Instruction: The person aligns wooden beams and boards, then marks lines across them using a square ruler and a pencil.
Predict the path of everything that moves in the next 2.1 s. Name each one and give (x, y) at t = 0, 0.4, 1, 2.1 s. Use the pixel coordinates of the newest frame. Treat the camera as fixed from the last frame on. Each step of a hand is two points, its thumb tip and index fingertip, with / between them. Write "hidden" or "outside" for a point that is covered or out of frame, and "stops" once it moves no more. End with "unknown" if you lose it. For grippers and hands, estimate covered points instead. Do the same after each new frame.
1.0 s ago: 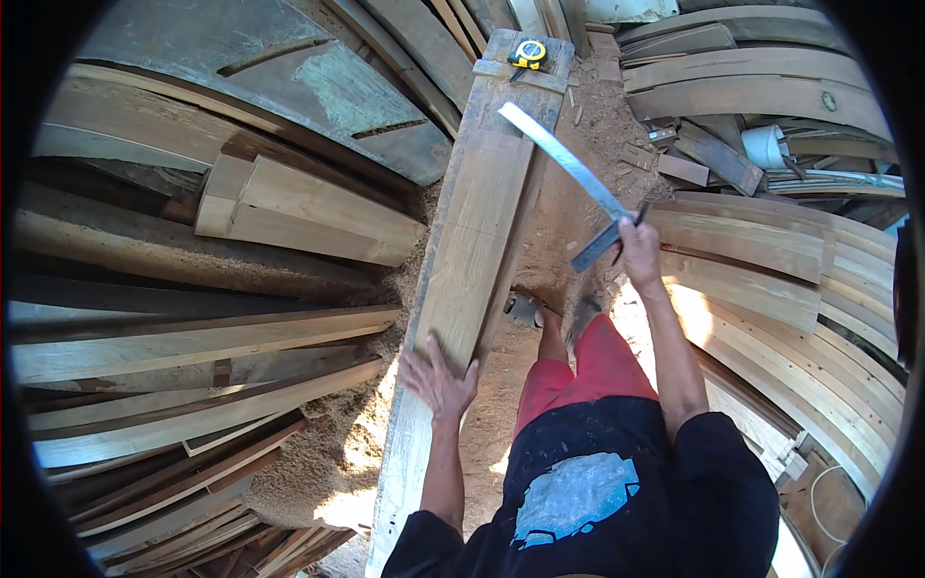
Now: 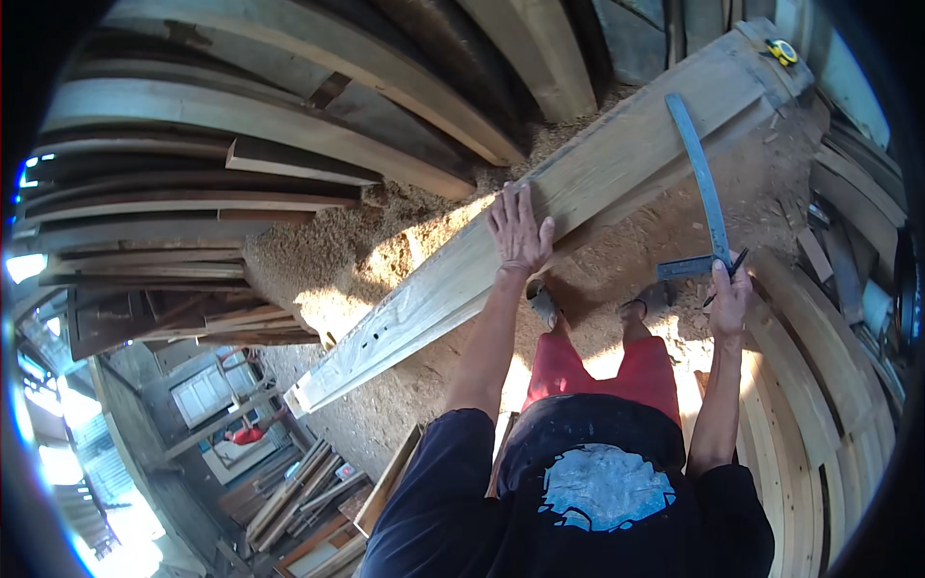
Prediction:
metal square ruler: (711, 207) (643, 198) (569, 201) (411, 280)
dark pencil: (728, 275) (668, 262) (595, 263) (422, 271)
left hand: (547, 220)/(520, 184) (561, 214)/(526, 178) (439, 288)/(411, 272) (393, 369)/(393, 348)
right hand: (717, 261)/(715, 253) (653, 249)/(653, 241) (574, 254)/(586, 261) (415, 278)/(430, 276)

